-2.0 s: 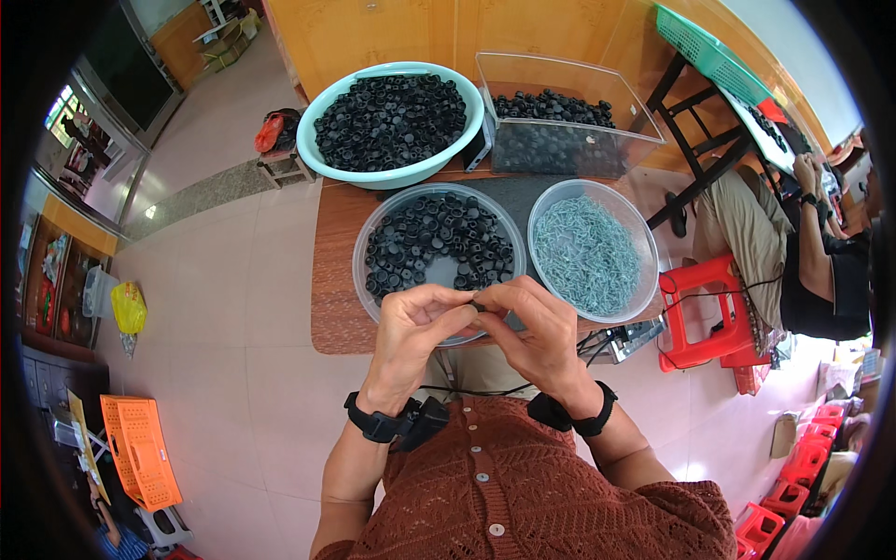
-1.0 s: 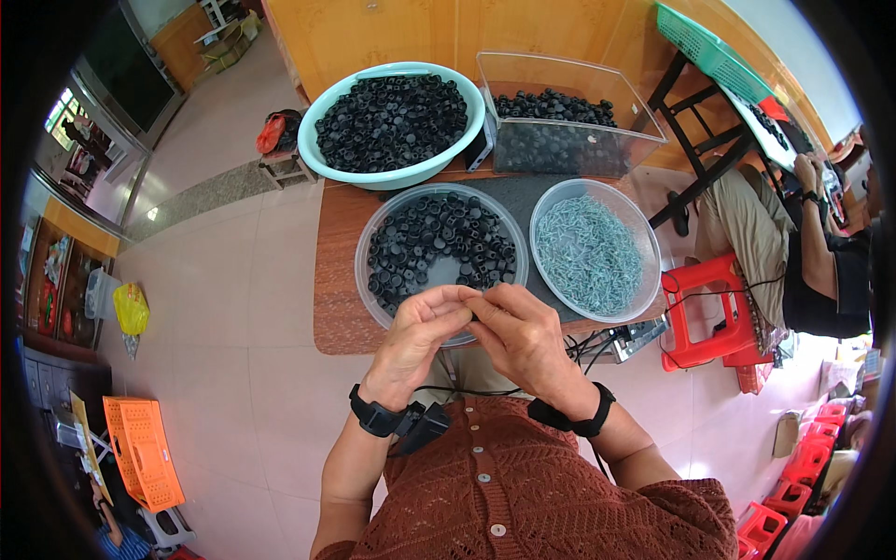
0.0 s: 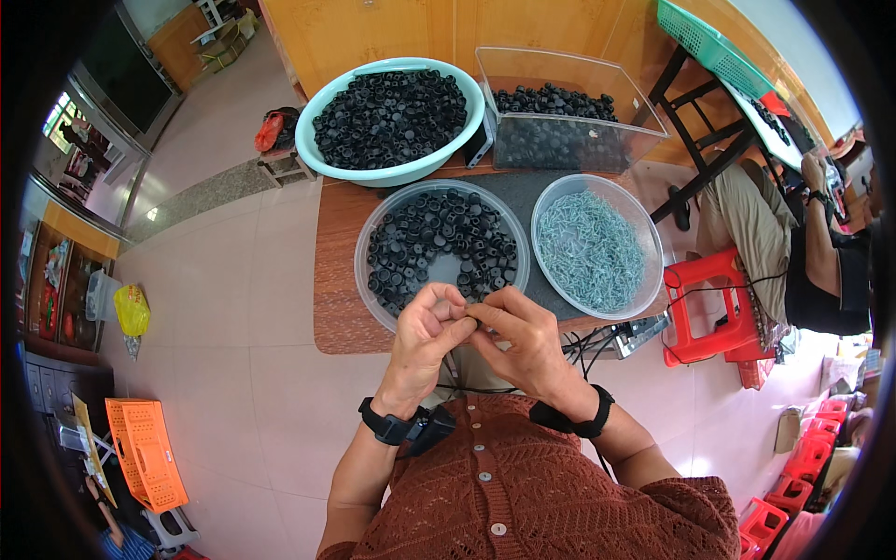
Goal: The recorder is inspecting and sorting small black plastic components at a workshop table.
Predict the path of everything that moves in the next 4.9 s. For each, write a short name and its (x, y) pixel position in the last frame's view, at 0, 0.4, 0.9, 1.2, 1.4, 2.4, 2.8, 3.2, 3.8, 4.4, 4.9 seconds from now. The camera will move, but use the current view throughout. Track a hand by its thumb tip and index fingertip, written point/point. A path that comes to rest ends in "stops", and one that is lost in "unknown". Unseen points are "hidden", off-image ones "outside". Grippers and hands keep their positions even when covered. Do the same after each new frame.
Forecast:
small black plastic assembly: (472, 318) (472, 318) (598, 96) hidden hidden hidden hidden hidden hidden hidden hidden
small black plastic cap: hidden hidden hidden hidden (467, 288) (460, 309) (458, 307) (454, 308) (452, 308) (457, 310) (509, 290)
left hand: (474, 321)/(462, 304) (468, 317)/(462, 303) (410, 309)/(413, 301) (412, 310)/(416, 305) (412, 311)/(415, 305) (447, 311)/(452, 298) (449, 309)/(452, 300) (445, 310)/(451, 301) (443, 310)/(448, 302) (448, 309)/(454, 301) (499, 289)/(509, 278)
right hand: (478, 331)/(473, 311) (478, 330)/(477, 311) (571, 145)/(579, 115) (490, 284)/(488, 276) (477, 295)/(478, 287) (485, 311)/(485, 298) (574, 254)/(567, 247) (588, 247)/(587, 235) (595, 241)/(585, 225) (578, 237)/(563, 227) (582, 254)/(569, 241)

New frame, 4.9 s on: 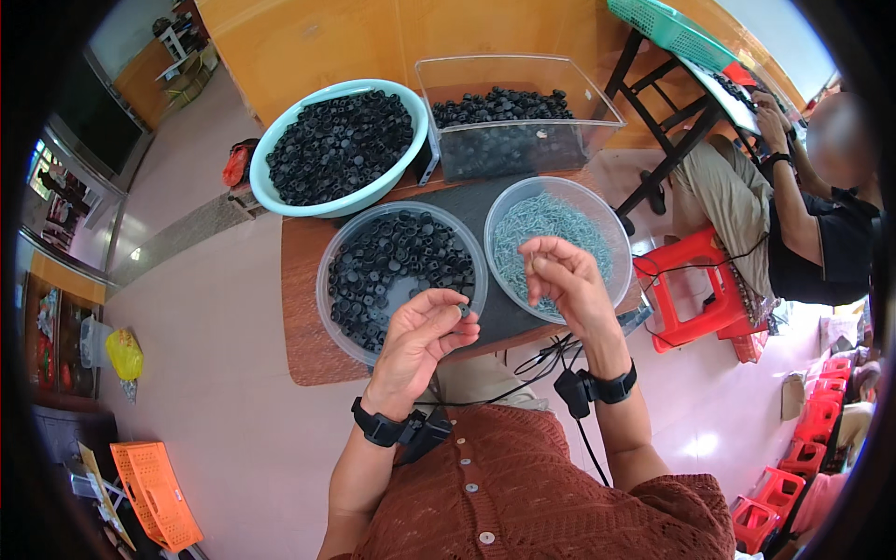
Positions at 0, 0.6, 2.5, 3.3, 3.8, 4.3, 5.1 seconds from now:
small black plastic cap: (463, 309) (447, 331) (470, 320) (424, 334) (425, 333) (427, 335) (432, 335)
small black plastic insert: hidden hidden (417, 319) (420, 332) (422, 332) stops
thin metal wire pin: (532, 256) (450, 325) hidden hidden hidden hidden hidden
left hand: (452, 311)/(462, 297) (437, 336)/(442, 319) (416, 330)/(417, 318) (403, 334)/(419, 315) (410, 332)/(422, 314) (412, 342)/(422, 317) (417, 342)/(423, 319)
right hand: (536, 263)/(522, 251) (461, 325)/(452, 318) (477, 322)/(471, 308) (438, 344)/(431, 328) (438, 342)/(432, 329) (441, 350)/(439, 336) (449, 347)/(445, 340)

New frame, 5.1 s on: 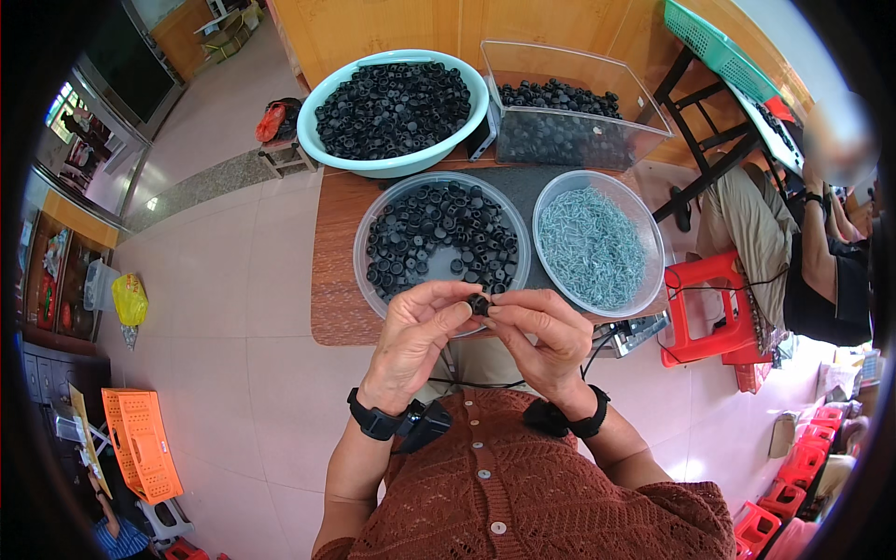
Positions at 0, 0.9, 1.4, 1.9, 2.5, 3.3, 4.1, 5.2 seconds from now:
left hand: (463, 309)/(472, 286) (469, 312)/(477, 290) (463, 307)/(472, 299) (462, 302)/(478, 293) (469, 316)/(478, 308) (471, 315)/(474, 308) (416, 306)/(423, 297) (415, 308)/(422, 302)
right hand: (495, 319)/(495, 309) (490, 321)/(489, 310) (480, 319)/(484, 314) (476, 322)/(479, 296) (482, 329)/(471, 307) (480, 329)/(469, 304) (549, 162)/(550, 139) (506, 262)/(501, 252)

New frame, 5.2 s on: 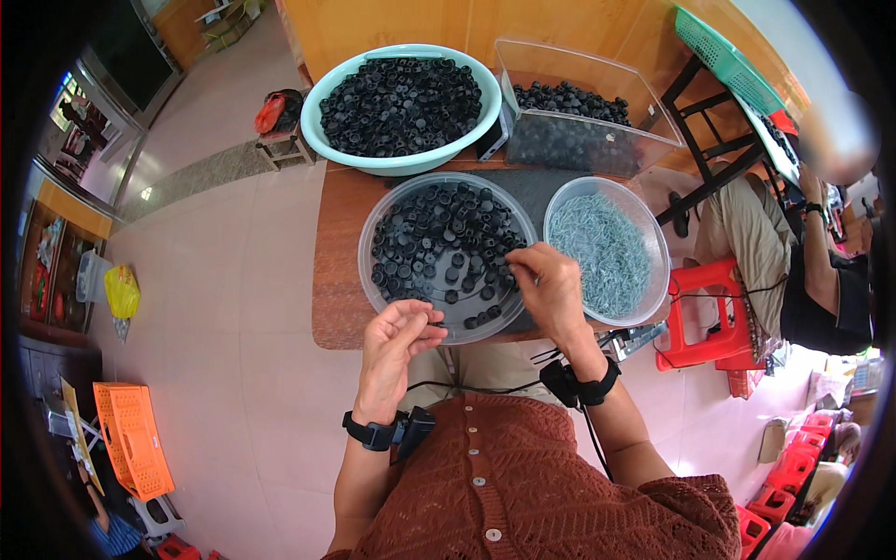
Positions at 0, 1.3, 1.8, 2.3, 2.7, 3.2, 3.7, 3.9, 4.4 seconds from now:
small black plastic cap: hidden (477, 302) (457, 306) (455, 310) (452, 314) (466, 312) (469, 315) (473, 316) (486, 324)
left hand: (422, 313)/(429, 306) (478, 305)/(478, 291) (450, 308)/(451, 298) (444, 311)/(446, 301) (444, 312)/(450, 302) (451, 310)/(462, 298) (455, 316)/(461, 302) (463, 318)/(466, 305) (471, 326)/(474, 316)
right hand: (515, 268)/(510, 258) (534, 287)/(534, 285) (585, 256)/(582, 251) (593, 249)/(593, 242) (605, 237)/(606, 238) (557, 276)/(557, 271) (490, 322)/(486, 312) (494, 322)/(489, 315) (487, 336)/(494, 325)

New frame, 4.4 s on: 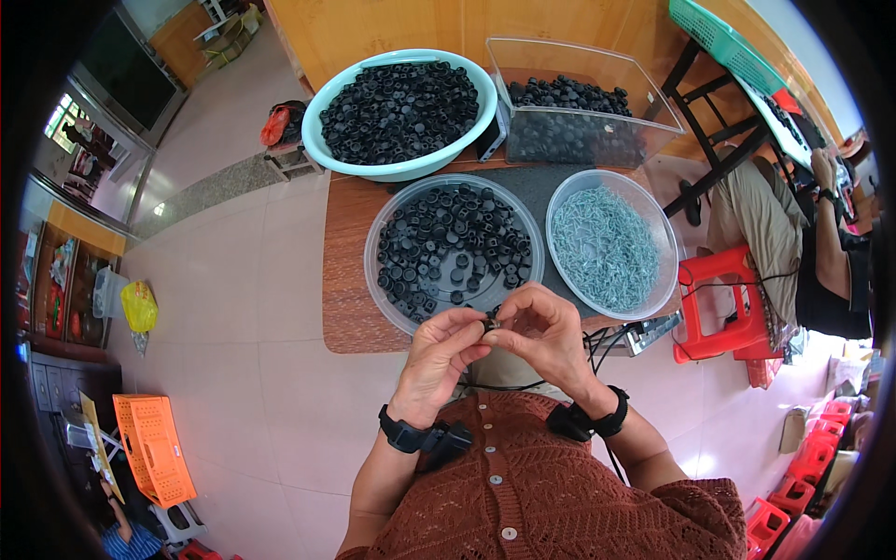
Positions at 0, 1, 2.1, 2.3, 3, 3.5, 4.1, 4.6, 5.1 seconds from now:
small black plastic cap: (490, 323) (518, 297) (484, 308) (484, 307) (484, 312) (492, 316) stops
small black plastic insert: hidden (447, 293) (478, 306) (478, 306) (482, 310) (487, 314) (487, 318) stops
thin metal wire pin: (491, 321) (519, 291) hidden hidden hidden hidden hidden hidden hidden
left hand: (476, 326)/(479, 316) (455, 301)/(448, 287) (462, 306)/(475, 291) (465, 305)/(476, 291) (473, 315)/(480, 296) (476, 323)/(482, 300) (474, 323)/(480, 301) (472, 323)/(478, 302) (477, 327)/(486, 310)
right hand: (491, 335)/(498, 324) (523, 302)/(526, 289) (499, 317)/(499, 304) (497, 316)/(497, 303) (498, 321)/(498, 309) (500, 332)/(511, 320) (502, 331)/(508, 321) (502, 335)/(505, 324) (501, 335)/(502, 327)

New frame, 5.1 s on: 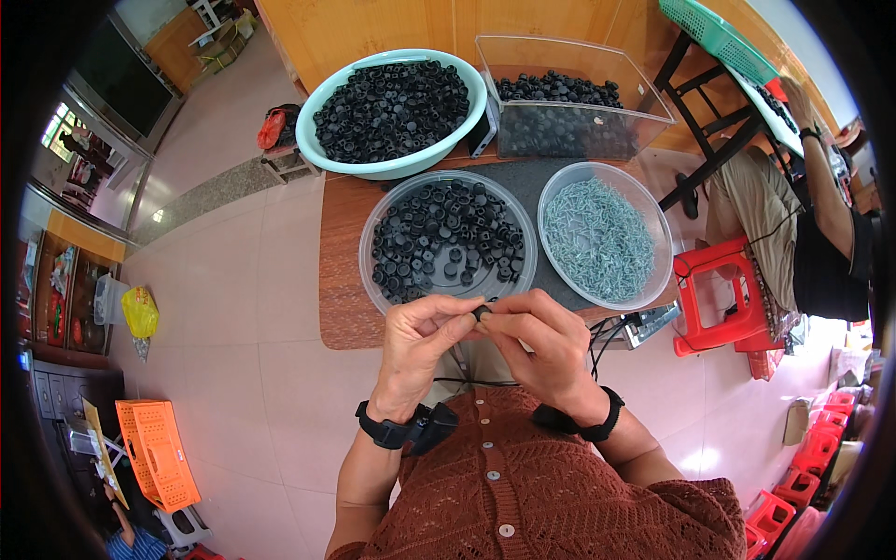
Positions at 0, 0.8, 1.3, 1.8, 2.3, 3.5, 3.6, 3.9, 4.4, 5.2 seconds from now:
left hand: (470, 318)/(478, 301) (469, 305)/(483, 292) (478, 316)/(485, 295) (422, 310)/(430, 298) (424, 310)/(433, 302) (423, 312)/(434, 305) (423, 311)/(433, 304) (431, 299)/(449, 287) (442, 309)/(453, 296) (443, 310)/(453, 299)
right hand: (494, 325)/(493, 317) (478, 330)/(480, 299) (482, 332)/(482, 317) (569, 126)/(578, 91) (493, 262)/(486, 247) (468, 251)/(457, 243) (467, 250)/(457, 243) (463, 315)/(453, 301) (571, 268)/(574, 252) (623, 224)/(616, 226)

